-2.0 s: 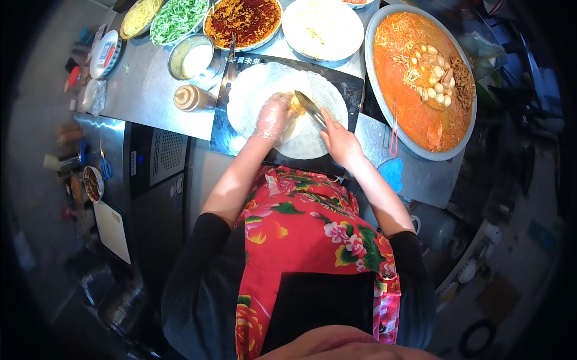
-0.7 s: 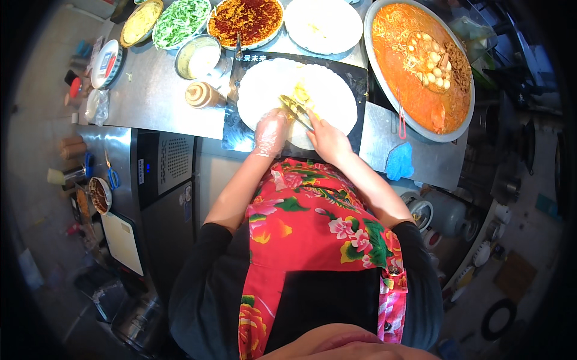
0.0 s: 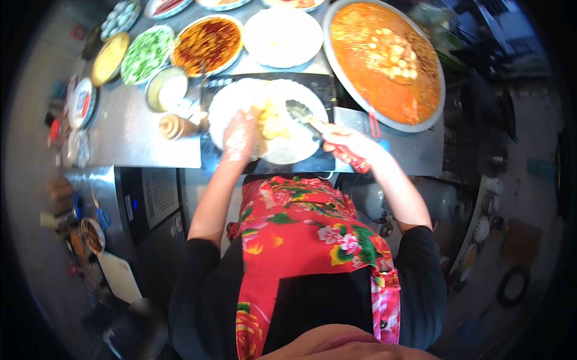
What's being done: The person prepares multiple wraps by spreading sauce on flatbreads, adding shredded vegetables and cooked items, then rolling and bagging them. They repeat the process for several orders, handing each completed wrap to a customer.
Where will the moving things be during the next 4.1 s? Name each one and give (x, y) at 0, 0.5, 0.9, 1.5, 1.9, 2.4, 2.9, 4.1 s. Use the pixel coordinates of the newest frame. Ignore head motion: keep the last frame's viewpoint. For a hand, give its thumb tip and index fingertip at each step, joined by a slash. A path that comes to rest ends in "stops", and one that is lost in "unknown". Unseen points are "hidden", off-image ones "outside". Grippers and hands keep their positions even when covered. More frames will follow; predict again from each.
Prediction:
metal tongs with red handles: (325, 132) (387, 102) (379, 74) (371, 68) (383, 20) (372, 41) (384, 53) (376, 76)
wire strainer ladle with red handle: (372, 115) (377, 101) (345, 71) (343, 75) (348, 71) (357, 70) (355, 87) (363, 86)
left hand: (254, 113)/(249, 117) (378, 116)/(379, 119) (336, 102)/(331, 108) (335, 102)/(329, 105) (342, 97)/(345, 106) (351, 97)/(354, 109) (342, 121)/(341, 129) (346, 111)/(343, 121)
right hand: (325, 136)/(316, 131) (388, 105)/(388, 96) (386, 80)/(381, 69) (373, 77)/(378, 73) (391, 27)/(384, 16) (377, 45)/(369, 38) (394, 54)/(392, 54) (381, 87)/(383, 71)

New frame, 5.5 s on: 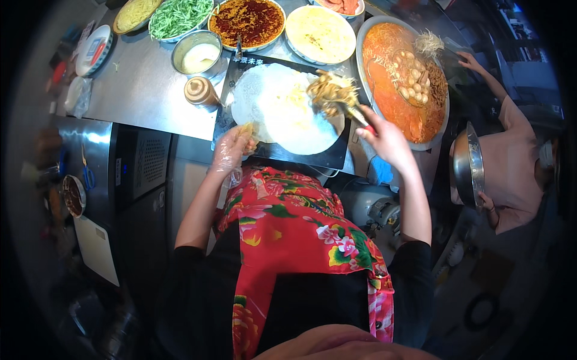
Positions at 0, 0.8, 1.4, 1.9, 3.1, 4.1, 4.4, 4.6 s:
metal tongs with red handles: (355, 114) (344, 45) (354, 50) (330, 117) (212, 9) (331, 121) (313, 34) (323, 39)
portion of cooked noodles and sprouts: (332, 93) (298, 110) (290, 119) stops
portion of shredded potato: hidden (328, 50) (328, 46) (293, 99) (280, 96) stops
portion of shredded cucumber: hidden hidden hidden hidden (197, 16) (300, 104) (288, 105) (288, 105)
left hand: (247, 134)/(253, 132) (282, 114)/(279, 98) (251, 142)/(248, 131) (277, 110)/(276, 96) (172, 160)/(178, 148) (221, 150)/(231, 137) (191, 144)/(199, 134) (156, 105)/(170, 99)
right hand: (357, 131)/(363, 107) (350, 54)/(348, 47) (362, 67)/(358, 53) (338, 135)/(333, 111) (230, 17)/(234, 5) (336, 146)/(344, 119) (311, 44)/(325, 32) (217, 100)/(205, 132)

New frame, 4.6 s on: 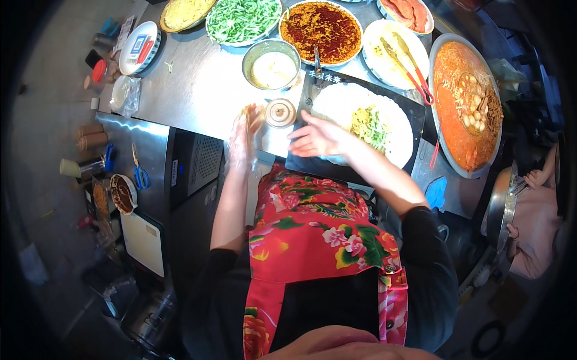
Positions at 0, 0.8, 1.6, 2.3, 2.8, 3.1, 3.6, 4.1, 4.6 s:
metal tongs with red handles: (408, 68) (408, 68) (408, 68) (408, 68) (408, 68) (408, 68) (412, 60) (370, 26) (395, 90)
squeeze bottle of brown sauce: (280, 112) (429, 100) (301, 127) (293, 117) stops
white sauce spoon: hidden hidden hidden (291, 74) (303, 80) (390, 122) hidden hidden hidden
left hand: (237, 113)/(249, 104) (318, 139)/(329, 135) (262, 115)/(271, 107) (249, 122)/(256, 116) (246, 118)/(254, 114) (232, 125)/(240, 122) (235, 132)/(242, 127) (231, 137)/(238, 133) (240, 153)/(245, 149)
right hand: (302, 110)/(289, 140) (407, 97)/(430, 87) (307, 110)/(289, 116) (292, 71)/(288, 70) (304, 77)/(299, 76) (398, 135)/(398, 124) (395, 62)/(402, 59) (377, 34)/(382, 24) (398, 103)/(401, 87)

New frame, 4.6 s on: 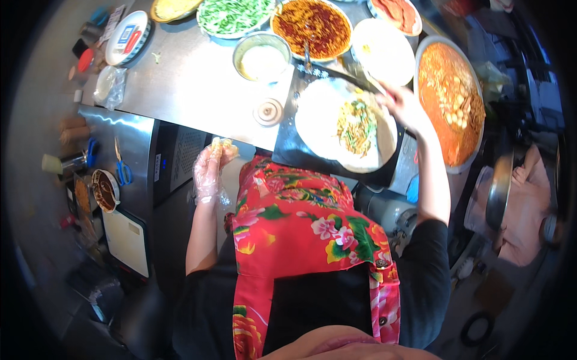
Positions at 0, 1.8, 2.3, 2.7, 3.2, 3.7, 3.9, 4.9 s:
metal tongs with red handles: (371, 87) (358, 147) (361, 126) (358, 135) (367, 155) (374, 57) (382, 63) (382, 63)
thin white flatbread wrap: (346, 124) (346, 124) (346, 124) (346, 124) (346, 124) (337, 121) (340, 121) (338, 107)
portion of cooked noodles and sprouts: (356, 133) (343, 127) (345, 122) (344, 125) (342, 122) (343, 121) (343, 121) hidden
left hand: (217, 148)/(222, 145) (328, 105)/(337, 97) (328, 148)/(334, 141) (337, 104)/(344, 97) (322, 144)/(323, 135) (326, 159)/(325, 156) (326, 158)/(325, 155) (342, 136)/(348, 122)
right hand: (375, 100)/(378, 85) (355, 159)/(368, 141) (358, 142)/(370, 125) (355, 154)/(366, 141) (378, 173)/(379, 151) (368, 82)/(371, 69) (346, 137)/(348, 130) (375, 120)/(379, 115)

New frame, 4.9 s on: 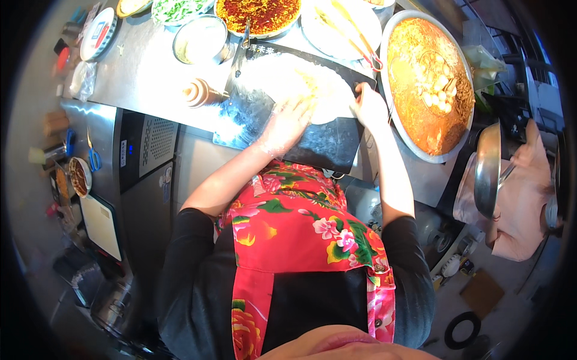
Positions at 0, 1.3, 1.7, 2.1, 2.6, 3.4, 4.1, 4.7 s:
thin white flatbread wrap: (302, 90) (266, 93) (258, 85) (254, 77) (278, 109) (286, 111) stops
clear plastic bag: hidden hidden hidden hidden hidden hidden (286, 143) (296, 194)
left hand: (304, 123)/(312, 106) (268, 107)/(249, 91) (269, 98)/(246, 77) (259, 82)/(252, 65) (271, 124)/(265, 91) (292, 211)/(295, 207) (281, 154)/(284, 155) (294, 197)/(291, 189)
right hand: (350, 106)/(355, 100) (282, 104)/(258, 86) (277, 95)/(252, 74) (277, 83)/(256, 61) (287, 127)/(281, 96) (302, 205)/(305, 203) (349, 179)/(352, 181) (293, 198)/(292, 195)

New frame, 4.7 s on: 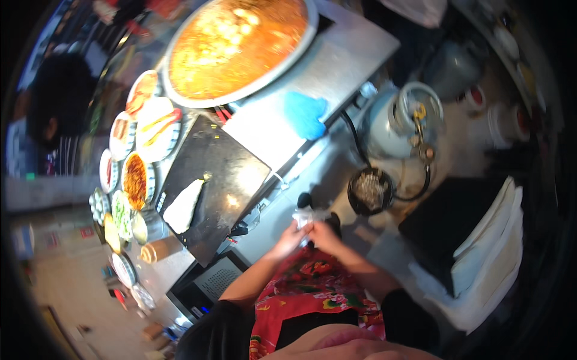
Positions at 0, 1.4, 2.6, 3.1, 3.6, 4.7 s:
thin white flatbread wrap: (183, 207) (180, 213) (198, 209) (202, 193) (217, 223) (201, 220)
clear plastic bag: (307, 220) (187, 232) (197, 212) (189, 203) (174, 218) (179, 224)
left hand: (307, 225)/(305, 221) (184, 241)/(163, 229) (202, 246)/(202, 243) (190, 211)/(173, 189) (182, 226)/(199, 208) (193, 215)/(203, 203)
right hand: (305, 227)/(303, 226) (182, 204)/(183, 207) (204, 207)/(177, 203) (191, 202)/(194, 203) (143, 170)/(128, 171) (143, 234)/(134, 232)

